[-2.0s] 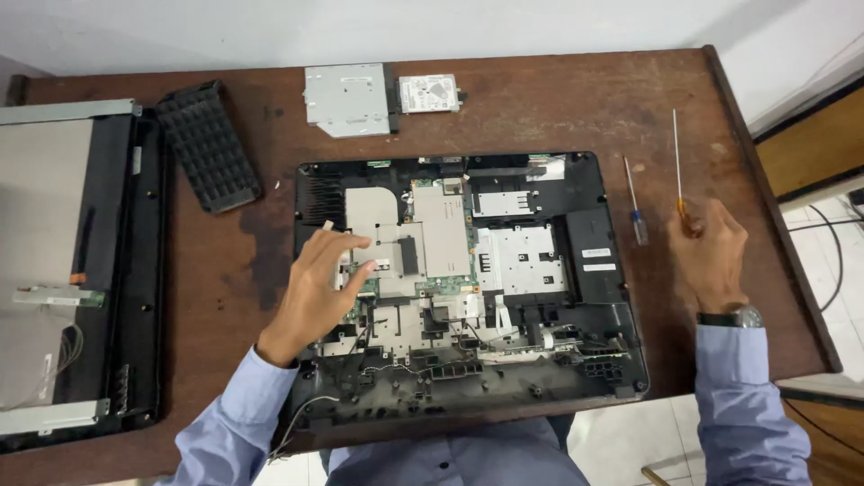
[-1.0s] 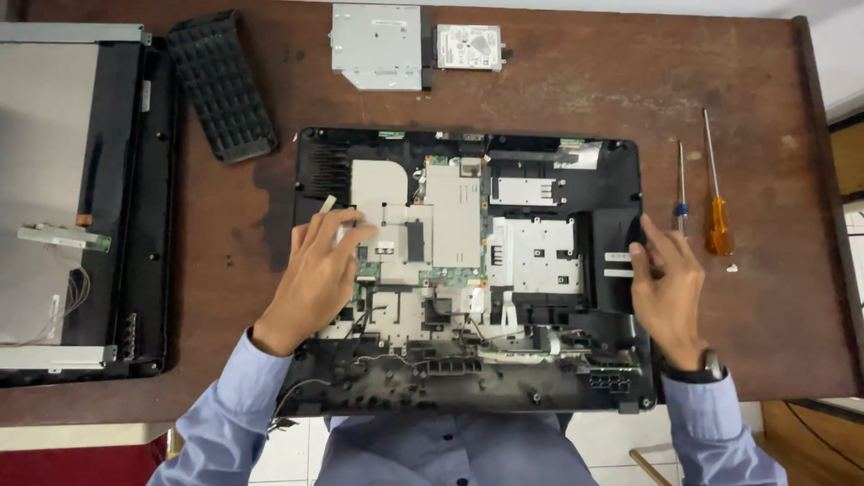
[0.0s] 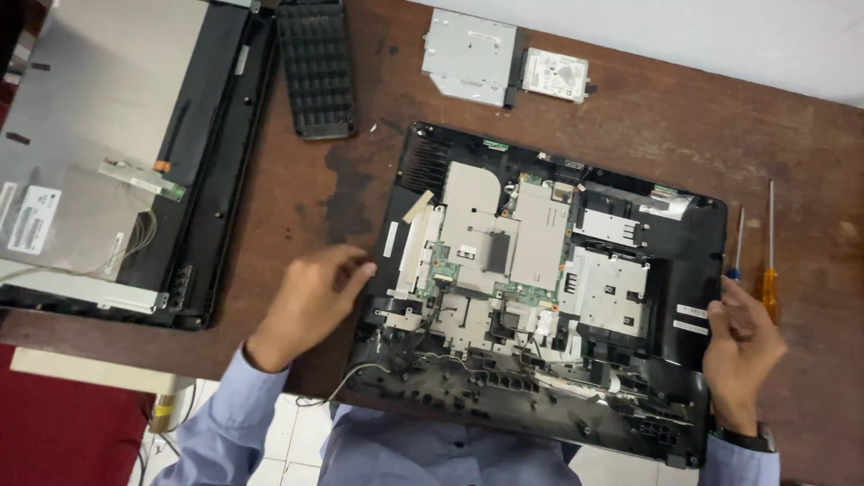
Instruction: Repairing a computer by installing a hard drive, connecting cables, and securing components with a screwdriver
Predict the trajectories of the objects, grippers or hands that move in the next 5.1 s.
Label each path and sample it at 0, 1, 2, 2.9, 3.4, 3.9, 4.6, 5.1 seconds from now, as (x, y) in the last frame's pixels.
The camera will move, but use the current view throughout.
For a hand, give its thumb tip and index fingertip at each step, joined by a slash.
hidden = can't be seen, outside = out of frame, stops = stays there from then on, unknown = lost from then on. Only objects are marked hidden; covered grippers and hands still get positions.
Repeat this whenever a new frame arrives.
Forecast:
narrow green circuit board with cable: (142, 180) (142, 180) (148, 223) (631, 315) (718, 305) (591, 300) (463, 337) (484, 340)
left hand: (372, 270)/(366, 255) (175, 223)/(115, 205) (94, 220)/(89, 181) (614, 303)/(639, 196) (634, 309)/(652, 270) (616, 192)/(672, 140) (438, 358)/(451, 331) (454, 344)/(462, 334)
right hand: (719, 304)/(729, 280) (716, 303)/(743, 277) (633, 301)/(641, 271) (605, 311)/(618, 274) (734, 302)/(791, 311) (581, 322)/(562, 284) (471, 348)/(467, 343) (515, 356)/(510, 350)

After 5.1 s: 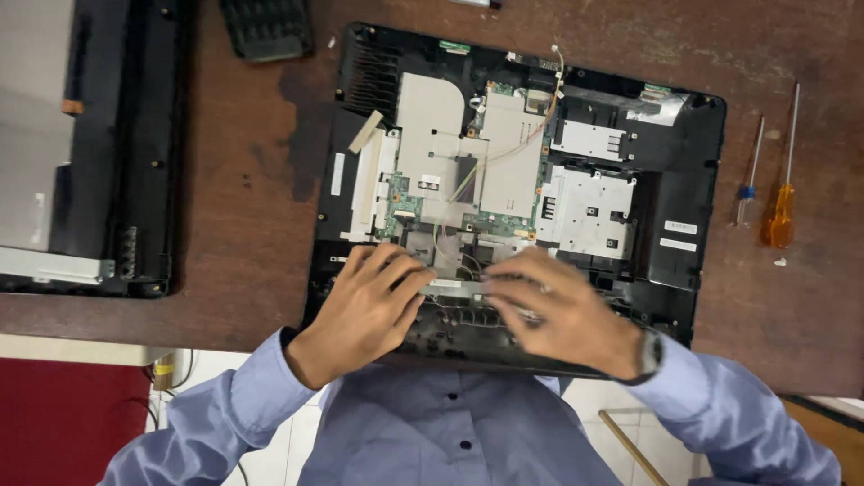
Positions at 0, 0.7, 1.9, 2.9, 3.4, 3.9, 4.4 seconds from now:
right hand: (491, 301)/(485, 296) (500, 299)/(496, 285) (492, 293)/(491, 292) (499, 301)/(492, 282) (494, 274)/(485, 245) (487, 267)/(472, 224) (504, 266)/(485, 236)

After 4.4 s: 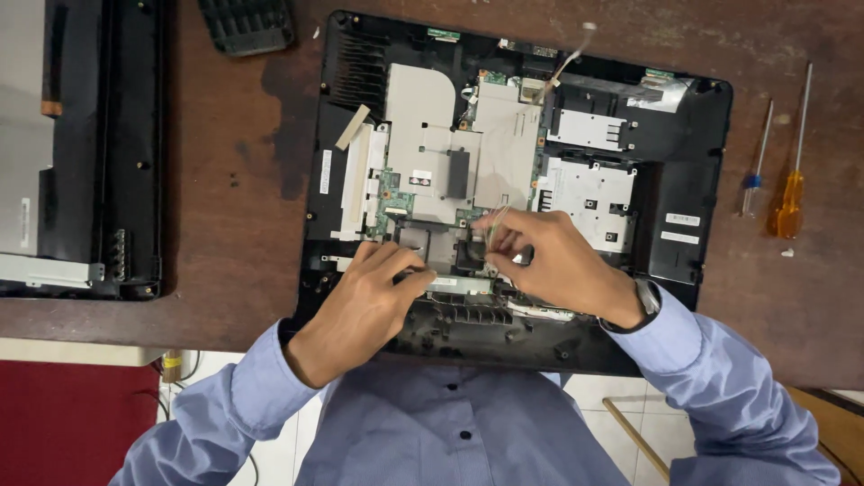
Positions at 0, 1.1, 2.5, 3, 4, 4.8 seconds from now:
left hand: (408, 279)/(428, 284) (421, 282)/(432, 281) (420, 283)/(429, 275) (417, 284)/(430, 278) (409, 288)/(422, 270) (230, 183)/(218, 179)
right hand: (493, 261)/(474, 231) (486, 293)/(478, 277) (488, 290)/(485, 274) (489, 289)/(482, 274) (484, 299)/(485, 282) (753, 198)/(797, 181)

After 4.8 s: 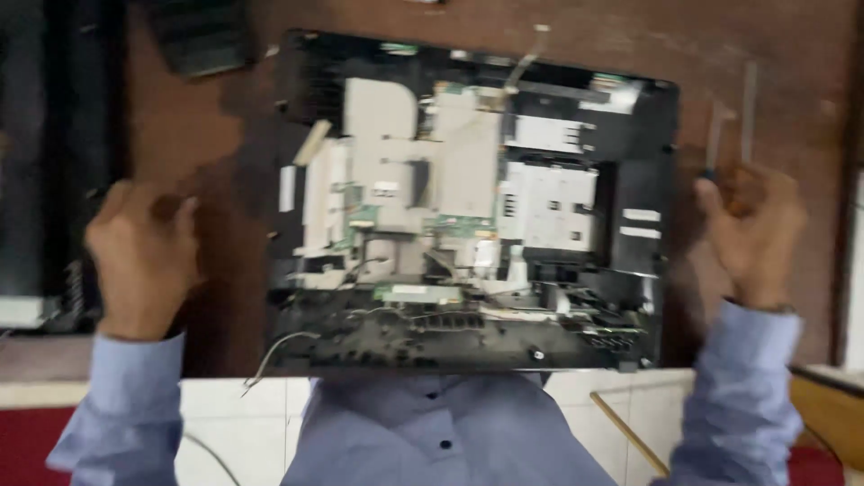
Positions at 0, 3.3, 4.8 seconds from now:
orange-handled screwdriver: (747, 159) (641, 293) (544, 292)
narrow green circuit board with cable: (417, 293) (442, 282) (444, 285)
left hand: (194, 204)/(182, 201) (412, 299)/(444, 275) (410, 301)/(444, 275)
right hand: (708, 183)/(746, 164) (677, 305)/(704, 285) (562, 327)/(586, 258)

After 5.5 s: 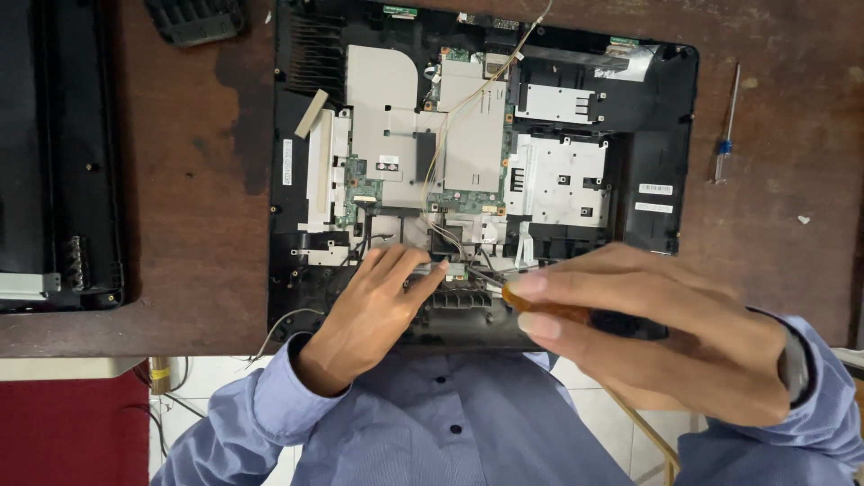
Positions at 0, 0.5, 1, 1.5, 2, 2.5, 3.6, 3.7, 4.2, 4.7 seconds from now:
right hand: (553, 354)/(527, 291) (527, 346)/(529, 314) (547, 371)/(532, 335) (562, 354)/(549, 354) (557, 370)/(559, 352) (540, 386)/(549, 356) (538, 349)/(541, 352) (565, 359)/(541, 351) (523, 360)/(546, 354) (558, 363)/(548, 356)

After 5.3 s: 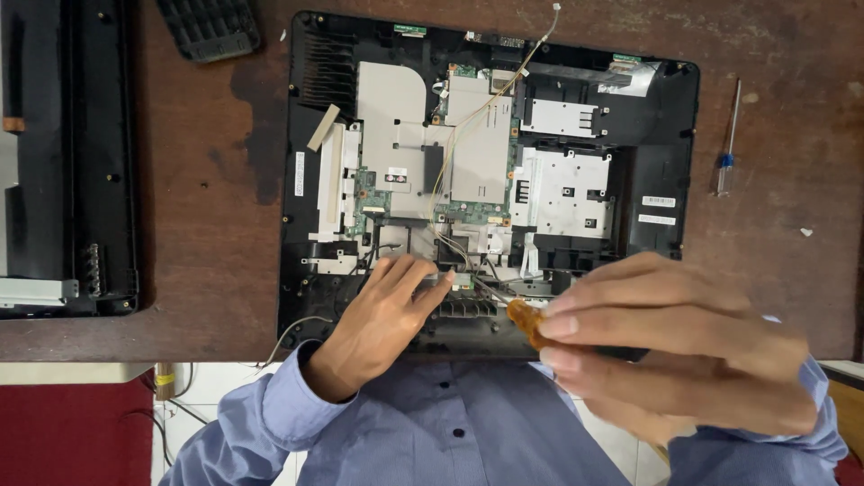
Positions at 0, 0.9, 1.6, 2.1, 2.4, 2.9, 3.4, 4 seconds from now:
orange-handled screwdriver: (517, 311) (516, 294) (535, 315) (523, 328) (517, 328) (523, 356) (523, 350) (513, 347)
right hand: (523, 365)/(549, 365) (547, 312)/(544, 333) (576, 346)/(558, 341) (566, 373)/(536, 354) (584, 368)/(536, 360) (556, 379)/(551, 369) (578, 372)/(555, 373) (540, 365)/(534, 368)

